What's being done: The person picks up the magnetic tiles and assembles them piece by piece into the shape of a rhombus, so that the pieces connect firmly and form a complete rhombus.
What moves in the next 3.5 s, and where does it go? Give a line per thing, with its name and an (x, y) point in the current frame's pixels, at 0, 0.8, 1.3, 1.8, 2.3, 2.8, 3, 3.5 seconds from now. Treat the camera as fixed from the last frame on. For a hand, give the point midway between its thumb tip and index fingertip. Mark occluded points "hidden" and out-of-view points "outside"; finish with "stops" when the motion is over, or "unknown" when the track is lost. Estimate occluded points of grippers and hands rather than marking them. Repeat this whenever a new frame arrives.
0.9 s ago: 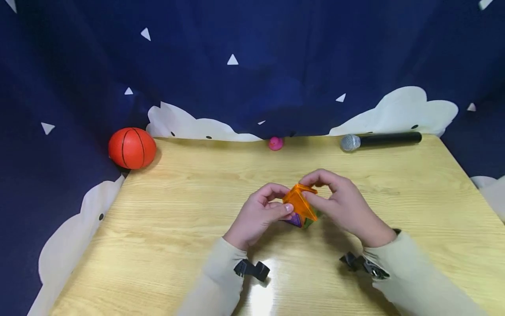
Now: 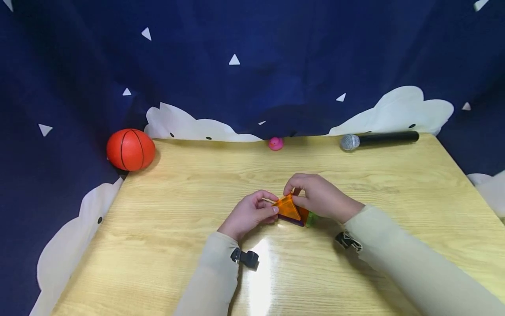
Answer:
green, orange and purple magnetic tile cluster: (308, 217) (308, 217) (308, 217) (312, 207) (311, 206) (310, 205) (313, 204) hidden
right hand: (292, 198) (294, 201) (324, 195) (322, 212) (323, 207) (318, 205) (316, 203) unknown

